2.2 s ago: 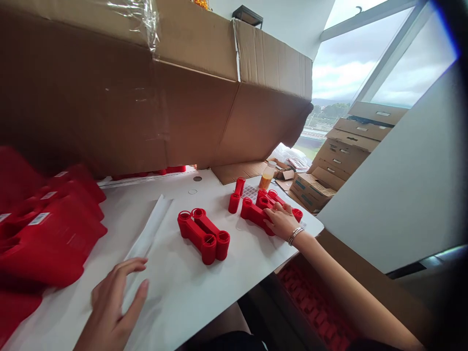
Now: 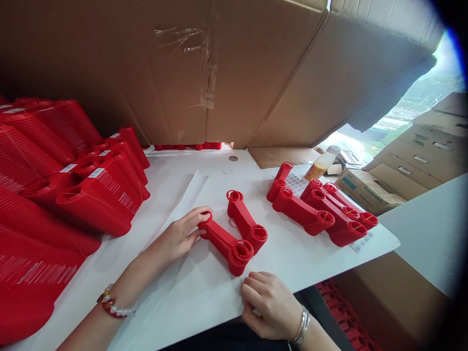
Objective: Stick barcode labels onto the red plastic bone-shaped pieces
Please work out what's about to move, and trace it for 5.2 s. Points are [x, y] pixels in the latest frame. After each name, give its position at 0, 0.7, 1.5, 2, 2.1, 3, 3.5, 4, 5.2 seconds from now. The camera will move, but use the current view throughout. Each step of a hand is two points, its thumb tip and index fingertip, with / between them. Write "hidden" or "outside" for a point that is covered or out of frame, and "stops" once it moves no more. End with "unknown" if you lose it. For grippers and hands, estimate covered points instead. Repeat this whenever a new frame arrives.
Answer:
stack of red bone-shaped pieces: [223, 243] [224, 245] [225, 243] [229, 242] [229, 244] [224, 244] [228, 249] [227, 247] [228, 252]
tall stack of red bone-shaped pieces: [246, 221] [246, 221] [246, 221] [245, 212] [245, 214] [257, 193] stops
bunch of red bone-shaped pieces: hidden hidden hidden hidden hidden hidden [219, 238] [217, 207] [213, 204]
left hand: [202, 228]/[212, 222] [205, 230]/[213, 218] [211, 238]/[209, 215] [216, 250]/[216, 228] [215, 249]/[216, 229] [220, 250]/[217, 227] [221, 247]/[215, 227] [219, 249]/[209, 226] [220, 254]/[209, 233]
right hand: [250, 305]/[251, 315] [289, 227]/[290, 235] [243, 249]/[235, 248] [246, 212]/[251, 207] [247, 211]/[252, 211] [232, 248]/[230, 242] [232, 240]/[232, 238] [221, 208]/[225, 210] [231, 235]/[234, 234]

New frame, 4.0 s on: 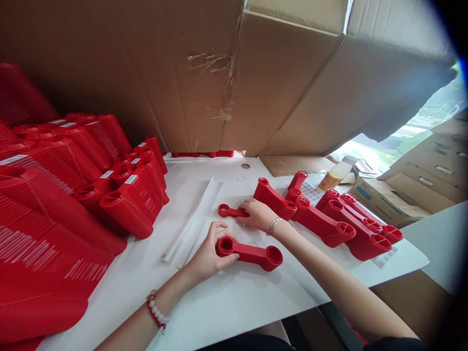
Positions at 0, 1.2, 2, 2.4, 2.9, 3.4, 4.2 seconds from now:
stack of red bone-shaped pieces: [249, 253] [250, 259] [251, 258] [245, 255] [250, 258] [245, 244] [236, 236]
small stack of red bone-shaped pieces: hidden [244, 232] [236, 221] [238, 222] [234, 220] [236, 219] [238, 220]
left hand: [239, 255]/[227, 231] [240, 260]/[228, 239] [236, 262]/[236, 245] [235, 261]/[235, 243] [235, 263]/[234, 247] [231, 250]/[230, 232] [223, 234]/[220, 217]
right hand: [237, 214]/[241, 216] [250, 241]/[252, 240] [239, 223]/[239, 221] [252, 260]/[250, 260] [237, 222]/[241, 224] [238, 227]/[235, 222] [241, 242]/[239, 238]

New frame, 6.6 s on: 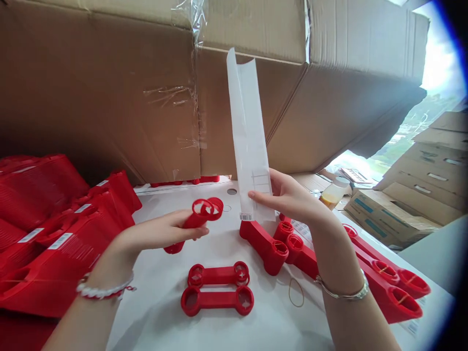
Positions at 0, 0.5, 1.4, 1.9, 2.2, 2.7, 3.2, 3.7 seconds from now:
bunch of red bone-shaped pieces: [192, 223] [174, 237] [186, 225] [203, 181] [201, 189] [203, 199] [202, 199] [195, 193]
white barcode label sheet: [249, 138] [198, 168] [193, 179] [243, 119] [229, 139] [218, 146] [219, 149] [226, 149]
barcode sticker: hidden hidden hidden [225, 226] [196, 200] [196, 201] [193, 201] [196, 193]
left hand: [211, 228]/[199, 235] [202, 214]/[181, 244] [192, 197]/[190, 211] [221, 225]/[218, 241] [194, 201]/[190, 218] [192, 197]/[189, 212] [191, 197]/[187, 212] [185, 187]/[152, 178]
right hand: [247, 193]/[239, 180] [213, 224]/[204, 211] [203, 200]/[220, 221] [239, 176]/[238, 197] [233, 177]/[241, 203] [225, 181]/[233, 210] [226, 182]/[232, 209] [229, 183]/[231, 207]

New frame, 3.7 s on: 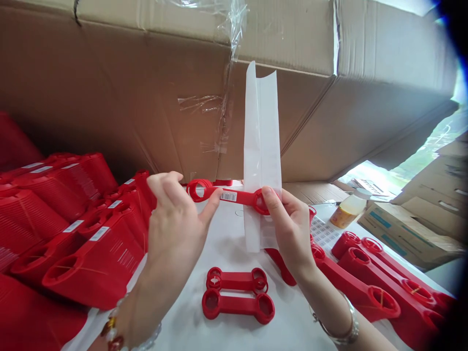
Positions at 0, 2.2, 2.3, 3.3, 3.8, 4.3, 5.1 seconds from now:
bunch of red bone-shaped pieces: [230, 196] [236, 216] [224, 243] [251, 223] [236, 212] [241, 254] [223, 254]
white barcode label sheet: [262, 156] [220, 158] [201, 176] [209, 208] [226, 248] [262, 269] [246, 269]
barcode sticker: [228, 196] [291, 259] [282, 273] [284, 263] [286, 259] [311, 278] hidden
left hand: [217, 189]/[187, 179] [187, 167]/[210, 192] [190, 172]/[211, 172] [217, 195]/[216, 199] [248, 221]/[245, 247] [231, 273]/[242, 247] [230, 188]/[220, 195]
right hand: [263, 188]/[262, 212] [274, 223]/[249, 209] [265, 235]/[237, 224] [278, 227]/[268, 214] [268, 223]/[247, 197] [281, 243]/[238, 219] [254, 236]/[243, 241]

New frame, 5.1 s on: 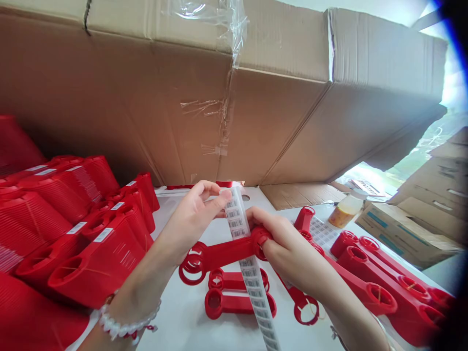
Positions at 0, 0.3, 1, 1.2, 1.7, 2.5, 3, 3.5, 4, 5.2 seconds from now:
bunch of red bone-shaped pieces: [227, 253] [228, 247] [245, 220] [253, 210] stops
white barcode label sheet: [249, 266] [250, 265] [264, 262] [270, 251] [270, 246] [269, 248] [268, 247] [263, 248] [258, 256] [260, 257]
barcode sticker: hidden hidden [248, 202] [259, 217] [257, 214] [255, 217] [253, 217] [247, 215] stops
barcode sticker: hidden hidden [242, 253] [248, 270] [246, 261] [241, 262] [239, 260] [234, 251] [234, 252] [233, 256]
left hand: [234, 188]/[223, 195] [232, 192]/[225, 199] [243, 199]/[236, 215] [261, 219]/[249, 229] [259, 214]/[251, 226] [254, 216]/[246, 228] [251, 215]/[243, 229] [248, 214]/[237, 227] [246, 213]/[236, 226] [245, 213]/[239, 225]
right hand: [256, 235]/[245, 239] [259, 236]/[247, 236] [274, 218]/[253, 209] [283, 213]/[262, 200] [283, 211]/[270, 206] [284, 213]/[263, 204] [283, 213]/[263, 205] [280, 215]/[257, 205] [274, 218]/[258, 208] [274, 220]/[265, 211]

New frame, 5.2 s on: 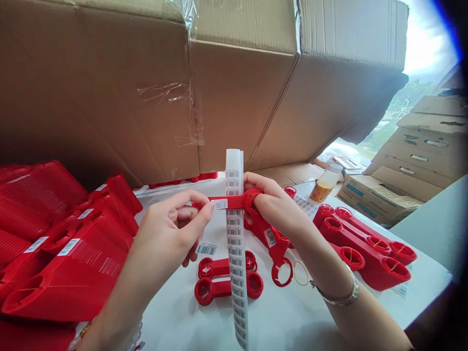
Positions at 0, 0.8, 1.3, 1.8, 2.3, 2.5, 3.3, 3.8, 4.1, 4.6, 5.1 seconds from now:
bunch of red bone-shaped pieces: [224, 202] [226, 202] [223, 201] [220, 201] [215, 206] [218, 199] [214, 205] [214, 211] [211, 209] [208, 212] [205, 214]
white barcode label sheet: [236, 244] [237, 242] [234, 233] [230, 241] [220, 241] [223, 235] [223, 235] [224, 235] [222, 235] [222, 237] [219, 239]
barcode sticker: [270, 237] [272, 240] [266, 242] [270, 241] [260, 253] [270, 245] [265, 241] [266, 243] [266, 244] [265, 248] [262, 247]
barcode sticker: [219, 204] [220, 203] [220, 201] [222, 202] [212, 206] [219, 199] [219, 205] [223, 212] [218, 209] [213, 214] [210, 216]
barcode sticker: [206, 249] [207, 248] [201, 240] [153, 156] [154, 154] [135, 150] [163, 172] [167, 180] [161, 181] [163, 181] [167, 179]
left hand: [216, 203]/[212, 217] [215, 202]/[210, 216] [218, 198]/[198, 220] [201, 203]/[169, 183] [209, 200]/[177, 171] [196, 192]/[156, 163] [168, 194]/[155, 176] [150, 204]/[143, 178] [159, 188]/[157, 172] [197, 214]/[149, 162] [193, 204]/[156, 174]
right hand: [249, 206]/[238, 198] [248, 202]/[239, 199] [247, 202]/[224, 186] [255, 208]/[228, 186] [241, 211]/[218, 180] [249, 208]/[225, 176] [246, 205]/[224, 175] [246, 205]/[228, 184] [248, 211]/[221, 181] [244, 210]/[217, 177] [242, 209]/[216, 176]

